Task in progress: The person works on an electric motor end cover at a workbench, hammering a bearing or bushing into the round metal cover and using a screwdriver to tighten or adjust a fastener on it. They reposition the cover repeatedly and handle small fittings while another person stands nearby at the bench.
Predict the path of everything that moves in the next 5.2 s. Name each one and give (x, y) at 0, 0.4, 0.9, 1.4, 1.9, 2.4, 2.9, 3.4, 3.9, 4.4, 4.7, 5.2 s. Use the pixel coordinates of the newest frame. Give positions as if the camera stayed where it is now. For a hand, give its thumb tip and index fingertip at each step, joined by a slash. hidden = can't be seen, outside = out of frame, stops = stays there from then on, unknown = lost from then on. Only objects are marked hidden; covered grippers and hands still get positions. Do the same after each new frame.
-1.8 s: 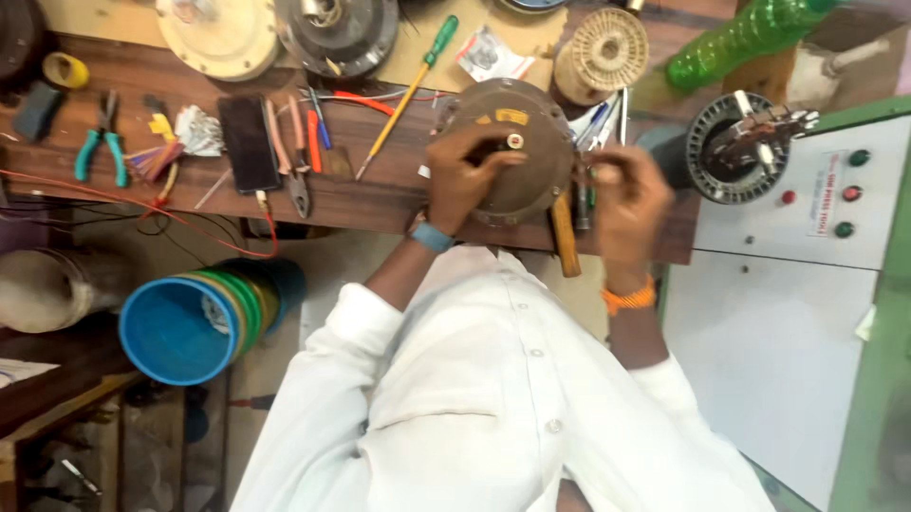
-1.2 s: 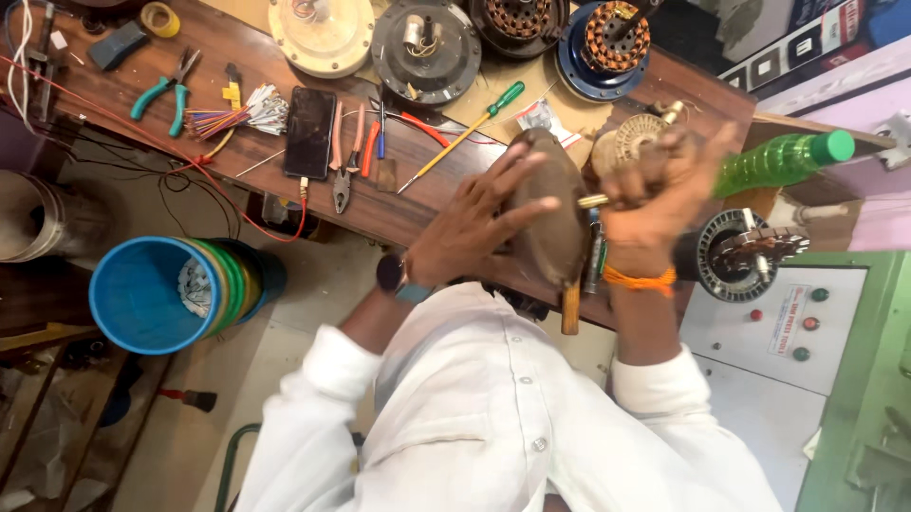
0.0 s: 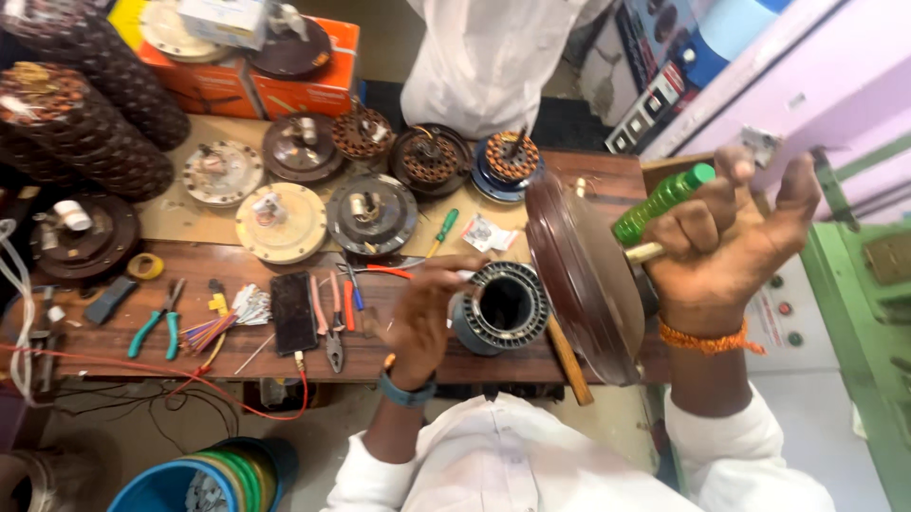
round brown ceiling fan motor: (584, 277) (588, 279) (647, 271) (620, 271) (534, 286) (515, 297) (529, 297) (532, 298) (539, 296) (540, 293) (543, 292) (534, 289)
short green-handled screwdriver: (592, 312) (592, 312) (592, 312) (592, 312) (592, 312) (592, 312) (592, 312) (592, 312) (606, 304) (615, 298) (604, 295) (589, 292)
left hand: (379, 326)/(455, 285) (553, 329)/(606, 335) (434, 260)/(462, 257) (304, 313)/(361, 300) (295, 386)/(334, 369) (347, 370)/(394, 359) (537, 297)/(546, 281) (530, 303)/(539, 286) (539, 297)/(543, 284) (545, 294)/(548, 282) (549, 293)/(553, 272) (547, 289)/(544, 277)
right hand: (812, 167)/(744, 198) (750, 186)/(701, 204) (864, 158)/(802, 159) (833, 159)/(765, 178) (610, 241)/(574, 244) (550, 274)/(519, 278) (666, 279)/(653, 287) (655, 299)/(636, 312) (603, 308)/(609, 281) (611, 294)/(594, 282) (604, 292)/(592, 286) (580, 303)/(576, 280)

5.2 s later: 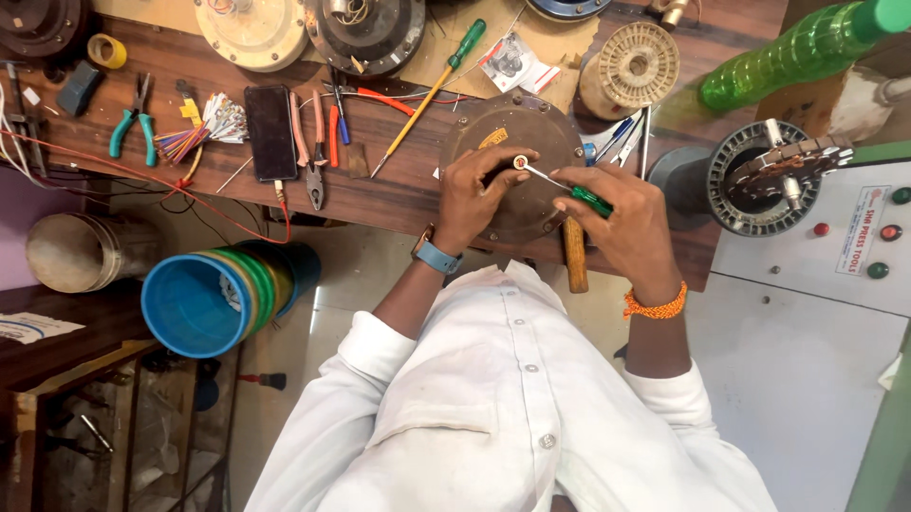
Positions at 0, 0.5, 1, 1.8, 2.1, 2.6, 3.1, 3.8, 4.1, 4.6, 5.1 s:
short green-handled screwdriver: (572, 191) (556, 166) (582, 172) (617, 198) (590, 193) (579, 191) (565, 176) (574, 180) (798, 141) (580, 151) (541, 163)
left hand: (528, 172)/(530, 154) (522, 171)/(533, 150) (525, 172)/(534, 141) (493, 129)/(502, 130) (516, 175)/(522, 153) (430, 123)/(463, 140) (422, 168)/(445, 185) (432, 181)/(449, 197) (511, 183)/(511, 155) (511, 161)/(514, 154) (506, 170)/(508, 166)
right hand: (558, 202)/(562, 171) (570, 182)/(564, 165) (569, 175)/(565, 156) (616, 191)/(607, 179) (583, 196)/(584, 177) (564, 198)/(566, 169) (556, 186)/(559, 169) (567, 169)/(556, 182) (761, 130)/(703, 143) (560, 159)/(550, 152) (523, 172)/(530, 155)

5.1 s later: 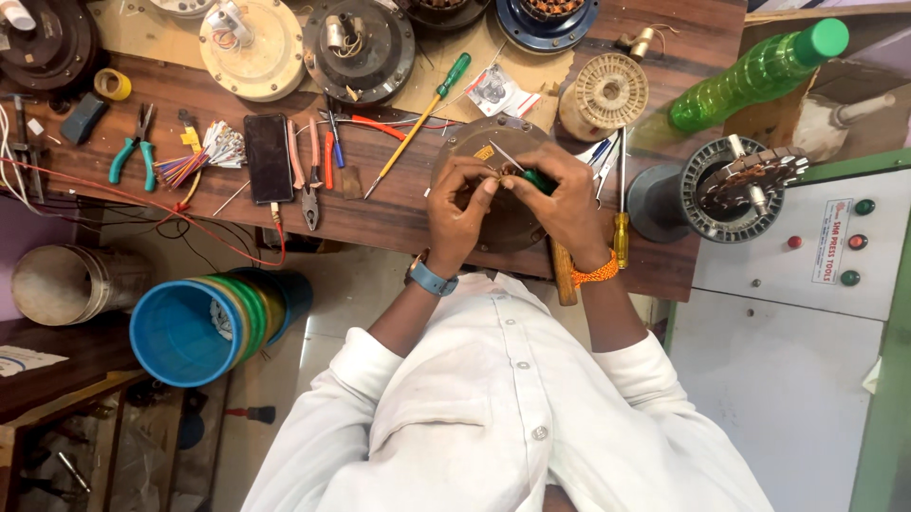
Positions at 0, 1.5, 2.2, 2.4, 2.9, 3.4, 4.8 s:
short green-handled screwdriver: (525, 172) (533, 164) (542, 162) (538, 161) (538, 165) (546, 163) hidden
left hand: (493, 179)/(494, 175) (500, 147)/(503, 134) (509, 171)/(481, 109) (508, 174)/(470, 106) (505, 176)/(482, 166) (502, 164)/(478, 170) (498, 167)/(503, 172)
right hand: (509, 180)/(514, 165) (511, 172)/(511, 165) (515, 173)/(516, 155) (515, 176)/(514, 157) (514, 178)/(516, 159) (523, 166)/(527, 165) (538, 177)/(521, 160)

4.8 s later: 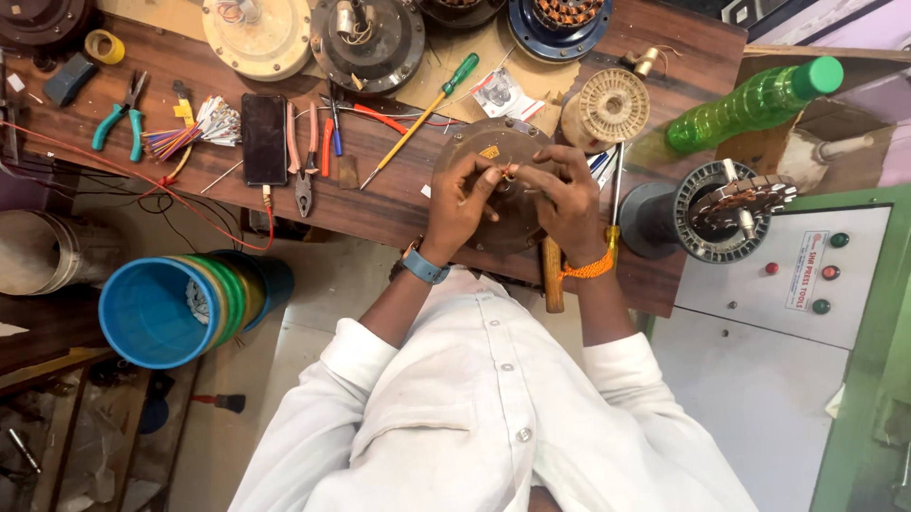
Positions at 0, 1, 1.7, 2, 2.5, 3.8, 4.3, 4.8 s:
short green-handled screwdriver: hidden (616, 200) (586, 238) (579, 237) (538, 211) (526, 214) (518, 224) (525, 219)
left hand: (496, 170)/(500, 175) (508, 194)/(515, 157) (494, 186)/(501, 170) (481, 191)/(499, 165) (476, 185)/(494, 173) (494, 184)/(497, 177) (501, 182)/(504, 172) (492, 183)/(495, 160)
right hand: (534, 184)/(519, 165) (619, 175)/(636, 164) (595, 223)/(589, 210) (581, 241)/(586, 216) (533, 219)/(537, 205) (524, 229)/(525, 201) (532, 224)/(501, 209) (529, 223)/(512, 210)

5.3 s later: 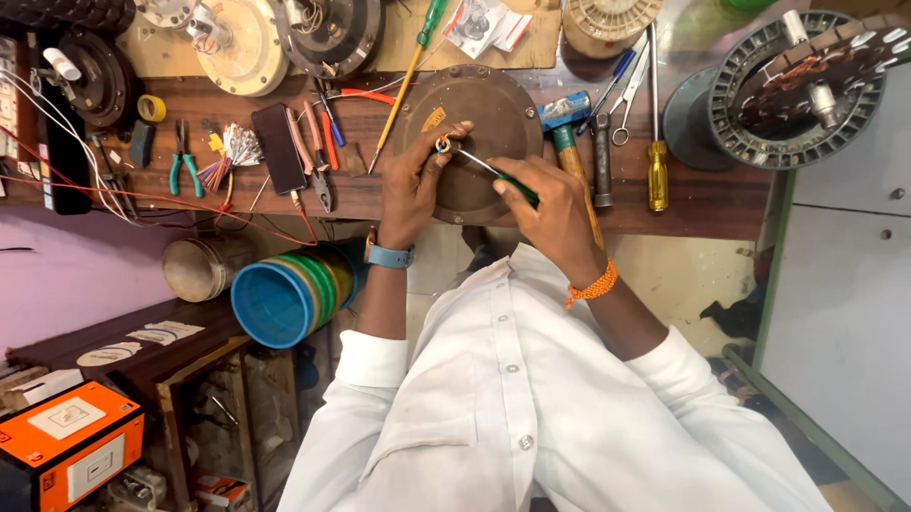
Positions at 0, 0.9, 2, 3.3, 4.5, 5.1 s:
short green-handled screwdriver: (503, 176) (487, 178) (494, 180) (489, 147) (495, 145) (508, 164)
left hand: (447, 151)/(456, 127) (445, 147)/(442, 122) (444, 149)/(443, 118) (448, 130)/(451, 81) (461, 140)/(445, 125) (443, 141)/(455, 126)
right hand: (498, 184)/(494, 162) (497, 179)/(474, 174) (487, 184)/(484, 156) (477, 160)/(479, 122) (493, 156)/(488, 124) (505, 175)/(504, 149)

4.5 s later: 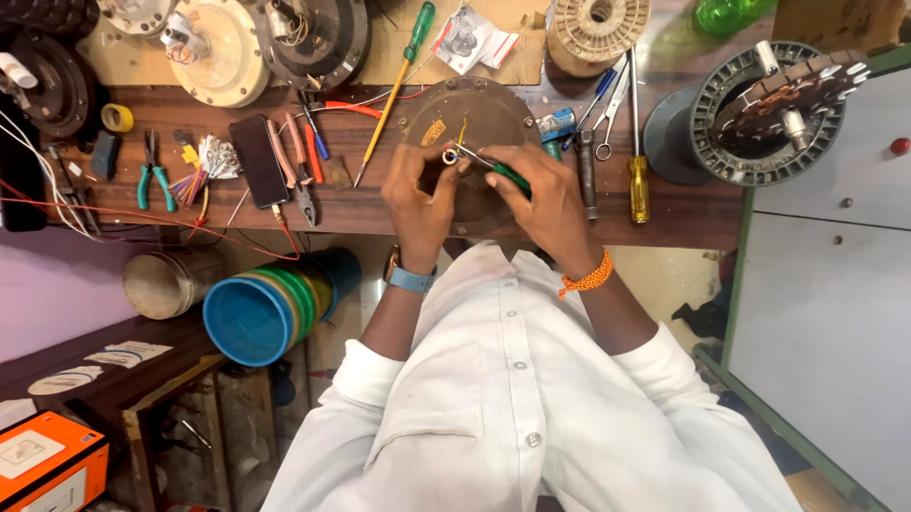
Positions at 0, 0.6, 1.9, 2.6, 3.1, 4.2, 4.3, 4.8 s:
short green-handled screwdriver: (497, 168) (508, 185) (502, 190) (477, 205) (478, 207) (477, 200) (479, 198) (490, 157)
left hand: (461, 161)/(447, 147) (441, 161)/(453, 147) (456, 165)/(472, 142) (447, 158)/(461, 143) (449, 162)/(460, 146) (446, 161)/(443, 142) (447, 161)/(446, 142) (454, 141)/(447, 97)
right hand: (494, 178)/(490, 147) (504, 195)/(503, 170) (497, 195)/(496, 178) (489, 205)/(459, 200) (484, 200)/(455, 191) (489, 194)/(460, 196) (488, 190)/(461, 196) (475, 168)/(486, 135)

